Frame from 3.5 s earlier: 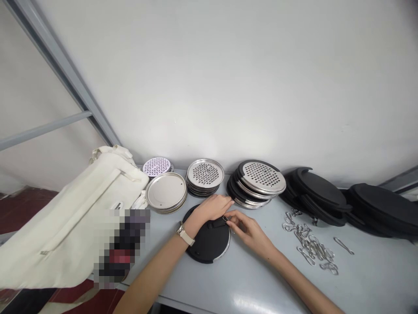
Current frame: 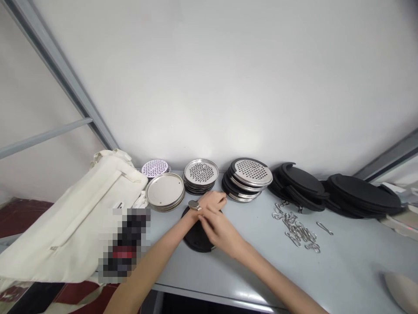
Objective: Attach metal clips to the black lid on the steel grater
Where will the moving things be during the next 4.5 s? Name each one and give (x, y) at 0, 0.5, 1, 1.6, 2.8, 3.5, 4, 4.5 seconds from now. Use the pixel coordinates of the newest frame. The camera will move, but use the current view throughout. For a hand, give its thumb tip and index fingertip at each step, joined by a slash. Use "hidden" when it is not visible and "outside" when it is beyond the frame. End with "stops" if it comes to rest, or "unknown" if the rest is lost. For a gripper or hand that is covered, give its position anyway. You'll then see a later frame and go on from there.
right hand: (202, 215)/(197, 220) (184, 237)/(178, 229) (182, 234)/(177, 228) (181, 242)/(175, 230) (227, 203)/(220, 201) (233, 203)/(227, 197) (230, 203)/(226, 203) (223, 206)/(223, 210)

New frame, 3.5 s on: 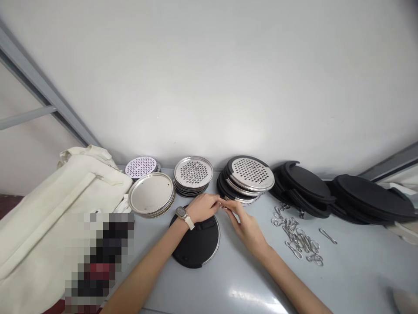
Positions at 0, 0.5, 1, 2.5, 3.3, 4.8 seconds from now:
small metal clip: (221, 205) (220, 207) (216, 213) (216, 217) (215, 218) (216, 213)
right hand: (228, 211)/(221, 203) (224, 211)/(220, 211) (217, 215)/(216, 217) (217, 225)/(213, 218) (216, 223)/(213, 220) (214, 217)/(215, 219)

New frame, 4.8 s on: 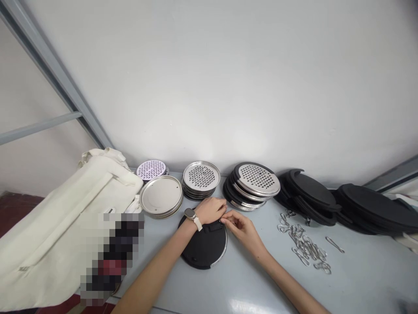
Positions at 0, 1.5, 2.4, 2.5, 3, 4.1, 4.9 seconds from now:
right hand: (222, 220)/(222, 222) (224, 227)/(227, 227) stops

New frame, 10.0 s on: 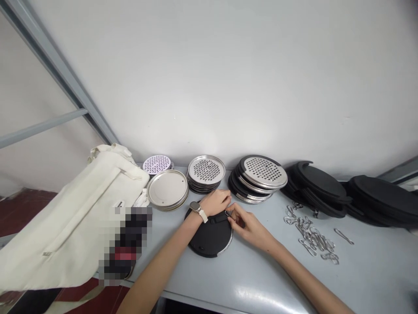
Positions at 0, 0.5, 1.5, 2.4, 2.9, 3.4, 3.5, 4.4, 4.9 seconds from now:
right hand: (230, 219)/(235, 221) (229, 219)/(235, 221) (230, 219)/(233, 221) (230, 220)/(233, 221) (230, 219)/(228, 216) stops

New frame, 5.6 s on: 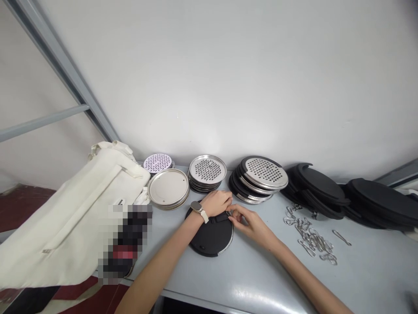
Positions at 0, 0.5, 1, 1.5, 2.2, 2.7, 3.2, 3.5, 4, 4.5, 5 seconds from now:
right hand: (231, 218)/(226, 213) (231, 218)/(226, 214) (231, 219)/(226, 214) (231, 217)/(228, 210) (231, 215)/(228, 217) (232, 215)/(228, 213) (232, 214)/(232, 218) (232, 214)/(235, 221) stops

